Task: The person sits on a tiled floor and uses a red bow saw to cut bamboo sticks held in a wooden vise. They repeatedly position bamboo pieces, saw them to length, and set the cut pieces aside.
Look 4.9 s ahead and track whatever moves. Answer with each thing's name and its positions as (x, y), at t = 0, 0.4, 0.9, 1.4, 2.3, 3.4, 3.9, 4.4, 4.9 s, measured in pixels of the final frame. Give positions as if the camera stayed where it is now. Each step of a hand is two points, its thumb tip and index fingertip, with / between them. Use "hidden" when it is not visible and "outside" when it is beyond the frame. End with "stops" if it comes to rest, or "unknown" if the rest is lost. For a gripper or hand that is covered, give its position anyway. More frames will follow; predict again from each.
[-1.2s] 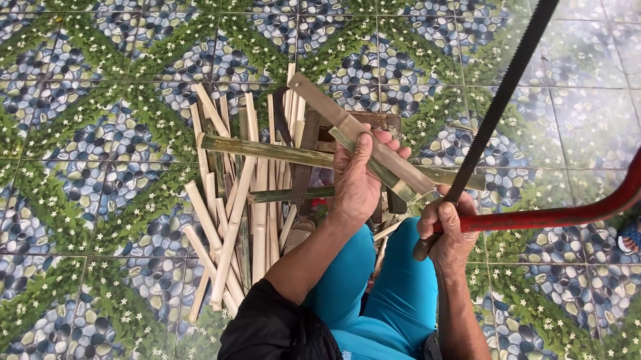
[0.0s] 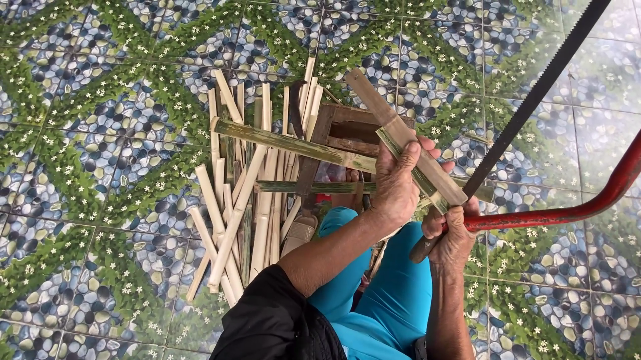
red bow saw: (571, 214) (574, 244) (575, 277) (572, 267) (574, 259) (591, 244) (581, 232) (581, 229) (574, 224)
pair of short bamboo slats: (406, 142) (410, 146) (423, 165) (408, 165) (407, 166) (399, 170) stops
left hand: (411, 144)/(411, 132) (422, 153)/(420, 139) (432, 174)/(437, 173) (419, 164)/(420, 171) (424, 167)/(421, 165) (413, 164)/(408, 162) (413, 170)/(407, 165) (414, 173)/(406, 168) (420, 177)/(412, 168)
right hand: (457, 208)/(460, 196) (455, 220)/(461, 211) (456, 241)/(454, 232) (445, 248)/(450, 224) (428, 237)/(445, 221) (452, 230)/(455, 216) stops

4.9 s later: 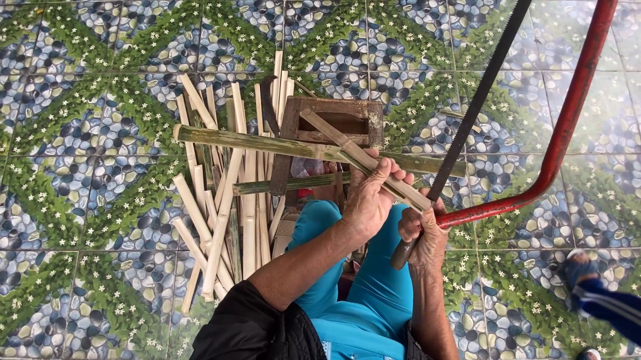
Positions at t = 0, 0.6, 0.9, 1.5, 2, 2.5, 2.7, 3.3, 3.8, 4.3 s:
red bow saw: (537, 190) (535, 191) (530, 188) (548, 201) (532, 257) (536, 303) (528, 309) (497, 294) (469, 316) (516, 314)
pair of short bamboo slats: (366, 162) (365, 163) (365, 163) (373, 159) (364, 160) (371, 159) (369, 160) (358, 143) (307, 68) (339, 5)
left hand: (385, 162)/(377, 154) (388, 163)/(378, 157) (388, 165)/(378, 159) (398, 166)/(389, 158) (387, 165)/(381, 157) (395, 168)/(390, 162) (395, 169)/(389, 162) (384, 146)/(379, 143) (391, 77)/(383, 70) (357, 20)/(345, 0)
right hand: (426, 207)/(426, 192) (425, 208)/(429, 194) (424, 208)/(427, 194) (422, 215)/(429, 201) (454, 243)/(463, 234) (449, 227)/(454, 220) (455, 225)/(458, 220) (452, 224)/(457, 218) (422, 234)/(421, 226) (464, 238)/(466, 227)

